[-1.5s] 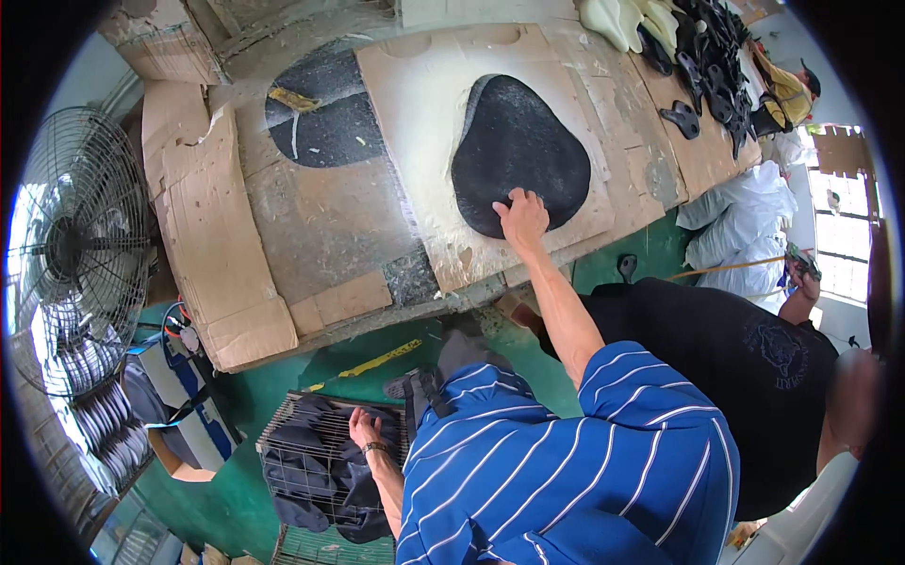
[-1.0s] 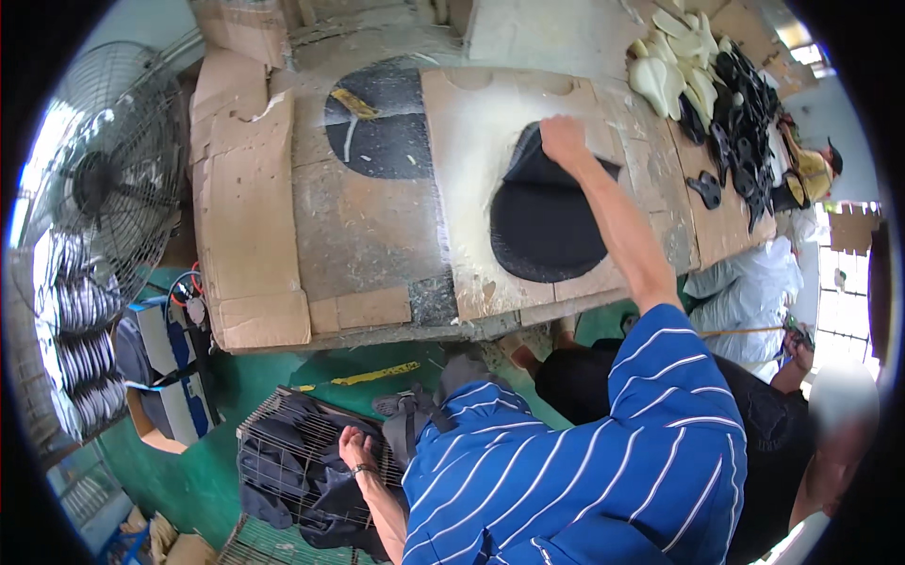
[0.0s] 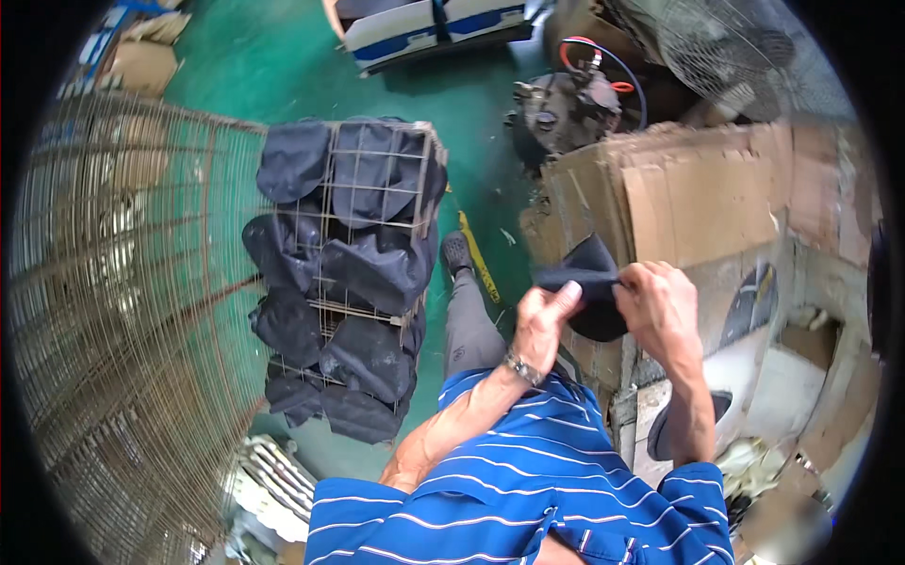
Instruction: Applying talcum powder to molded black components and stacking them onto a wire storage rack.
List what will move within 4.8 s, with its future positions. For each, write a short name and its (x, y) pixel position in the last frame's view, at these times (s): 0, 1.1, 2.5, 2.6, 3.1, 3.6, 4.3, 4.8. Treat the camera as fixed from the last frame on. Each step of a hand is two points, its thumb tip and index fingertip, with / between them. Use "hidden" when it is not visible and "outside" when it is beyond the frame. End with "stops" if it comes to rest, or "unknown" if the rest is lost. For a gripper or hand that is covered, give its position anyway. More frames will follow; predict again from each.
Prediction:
black saddle-shaped sheet: (590, 287) (385, 168) (376, 169) stops
black saddle-shaped sheet: (696, 424) (696, 424) (696, 424) (696, 424) (697, 423) (769, 389) (623, 230) (446, 216)
left hand: (573, 286)/(577, 278) (345, 213)/(341, 210) (465, 274)/(464, 255) (476, 275)/(476, 256) (487, 294)/(490, 275) (502, 278)/(506, 253) (143, 281)/(112, 278) (175, 275)/(143, 278)
right hand: (626, 288)/(630, 283) (409, 242)/(412, 227) (652, 387)/(647, 387) (661, 402)/(657, 404) (683, 421)/(683, 423) (785, 368)/(785, 368) (692, 212)/(691, 202) (496, 166)/(492, 156)

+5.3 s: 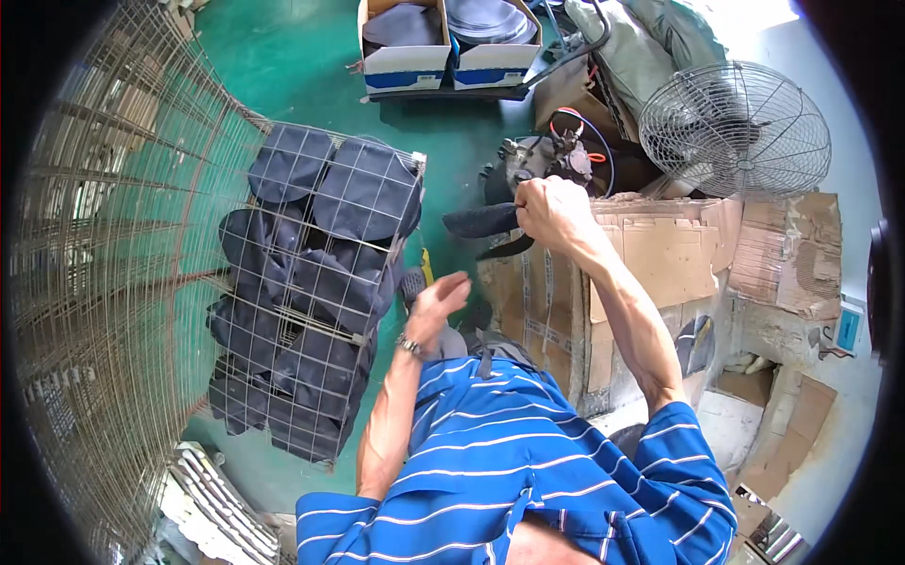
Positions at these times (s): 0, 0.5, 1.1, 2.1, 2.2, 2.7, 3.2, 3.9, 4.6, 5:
black saddle-shaped sheet: (491, 226) (452, 196) (368, 109) (285, 164) stops
black saddle-shaped sheet: (631, 451) (631, 451) (631, 451) (631, 451) (631, 451) (631, 451) (635, 452) (729, 386) (392, 349) (272, 288)
left hand: (459, 286)/(457, 274) (435, 204)/(416, 199) (340, 101)/(342, 102) (232, 202)/(232, 205) (252, 194)/(252, 197) (370, 281)/(368, 281) (431, 298)/(426, 284) (546, 374)/(548, 361) (415, 358)/(405, 341) (266, 292)/(254, 272)
right hand: (526, 208)/(527, 203) (486, 185)/(486, 182) (380, 90)/(388, 88) (451, 266)/(457, 255) (474, 273)/(482, 268) (607, 418)/(608, 422) (616, 449)/(616, 452) (747, 375)/(748, 375) (453, 365)/(456, 353) (312, 316)/(323, 295)

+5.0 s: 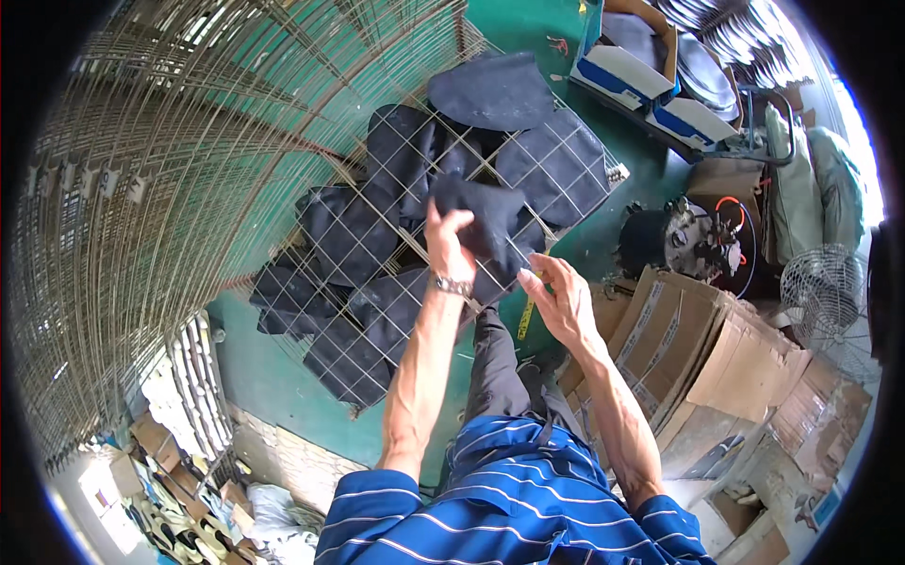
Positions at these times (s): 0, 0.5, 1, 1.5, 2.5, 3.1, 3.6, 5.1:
black saddle-shaped sheet: (484, 219) (406, 150) (395, 163) (409, 159) stops
black saddle-shaped sheet: (626, 520) (626, 520) (626, 520) (626, 520) (626, 520) (681, 526) (742, 463) (348, 235)
left hand: (465, 216)/(451, 185) (371, 186)/(375, 178) (381, 211)/(379, 220) (450, 311)/(444, 308) (550, 356)/(548, 333) (577, 373)/(575, 352) (656, 477)/(658, 466) (331, 273)/(325, 270)
right hand: (524, 279)/(536, 261) (536, 299)/(541, 284) (555, 297)/(547, 292) (605, 391)/(605, 381) (613, 516)/(610, 519) (696, 513)/(694, 513) (752, 463)/(752, 467) (385, 311)/(383, 292)

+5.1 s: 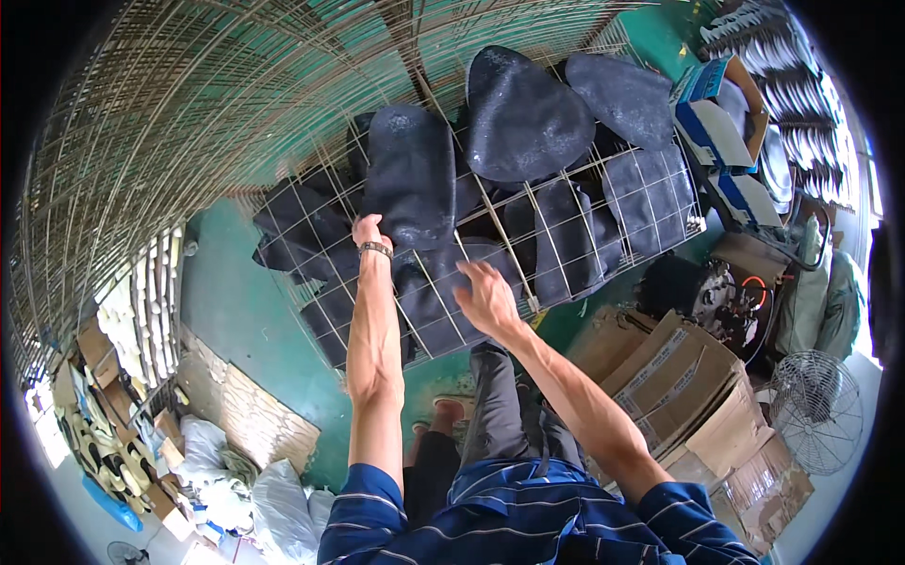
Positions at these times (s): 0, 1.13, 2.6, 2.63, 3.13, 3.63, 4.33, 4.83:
black saddle-shaped sheet: (593, 543) (593, 543) (710, 524) (715, 522) (658, 448) (437, 367) (302, 228) (305, 222)
left hand: (374, 214)/(366, 208) (552, 360)/(543, 337) (634, 491)/(635, 479) (637, 500)/(638, 488) (612, 453)/(617, 429) (403, 367)/(393, 344) (321, 273)/(306, 279) (339, 280)/(313, 279)
right hand: (462, 289)/(463, 264) (608, 467)/(609, 457) (709, 530)/(707, 531) (713, 529)/(710, 530) (661, 478)/(667, 473) (467, 372)/(478, 364) (350, 271)/(344, 249) (536, 384)/(543, 366)

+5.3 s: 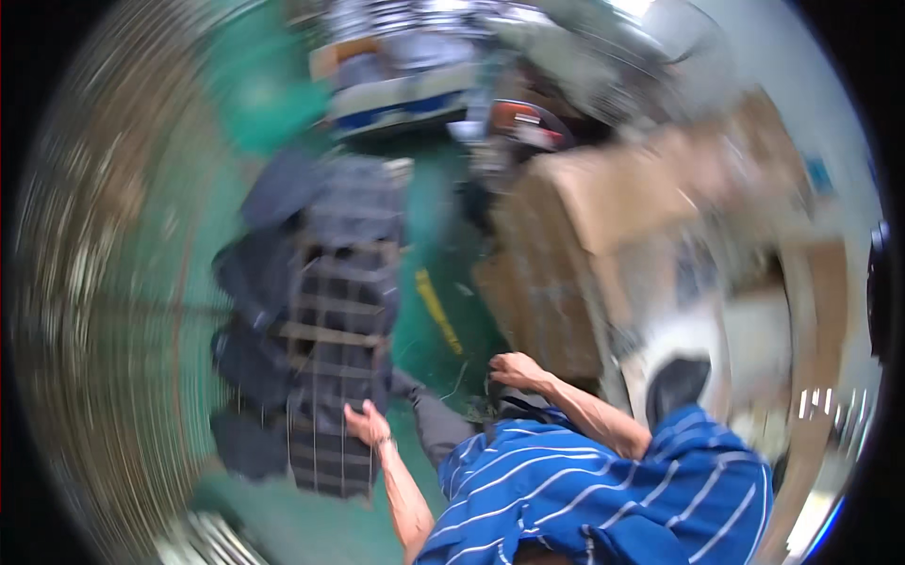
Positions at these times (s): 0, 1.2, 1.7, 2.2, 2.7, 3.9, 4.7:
black saddle-shaped sheet: (676, 387) (674, 387) (722, 331) (609, 230) (391, 390) (340, 465) (330, 476)
left hand: (362, 404)/(340, 407) (460, 366)/(451, 355) (479, 355)/(472, 345) (582, 325)/(584, 318) (366, 395)/(370, 378) (366, 478)/(363, 497) (356, 449)/(346, 459)
right hand: (493, 375)/(494, 368) (657, 398)/(658, 400) (722, 306)/(722, 306) (652, 236)/(656, 236) (413, 377)/(405, 369) (353, 437)/(340, 430) (513, 376)/(511, 366)

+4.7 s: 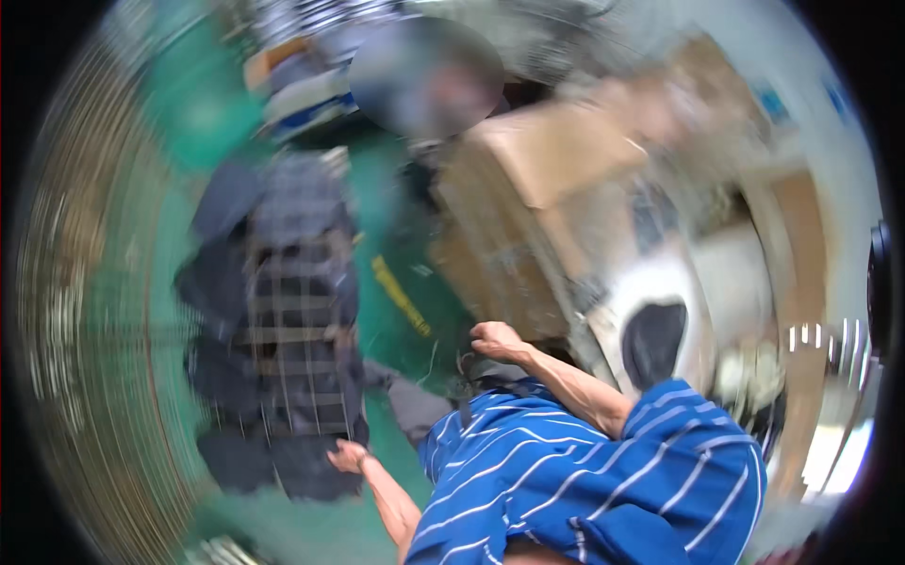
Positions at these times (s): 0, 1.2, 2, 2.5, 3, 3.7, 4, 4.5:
black saddle-shaped sheet: (653, 343) (657, 337) (590, 182) (330, 329) (271, 393) (321, 388) (301, 387) (301, 387)
left hand: (336, 439)/(329, 452) (387, 345)/(373, 336) (544, 277)/(552, 277) (301, 336)/(293, 330) (305, 424)/(296, 426) (346, 434)/(347, 438) (288, 411)/(274, 422) (230, 397)/(215, 399)
right hand: (477, 345)/(475, 335) (666, 335)/(667, 336) (615, 175)/(619, 174) (336, 301)/(335, 290) (308, 390)/(297, 382) (401, 333)/(393, 323) (425, 342)/(417, 332) (447, 342)/(444, 332)

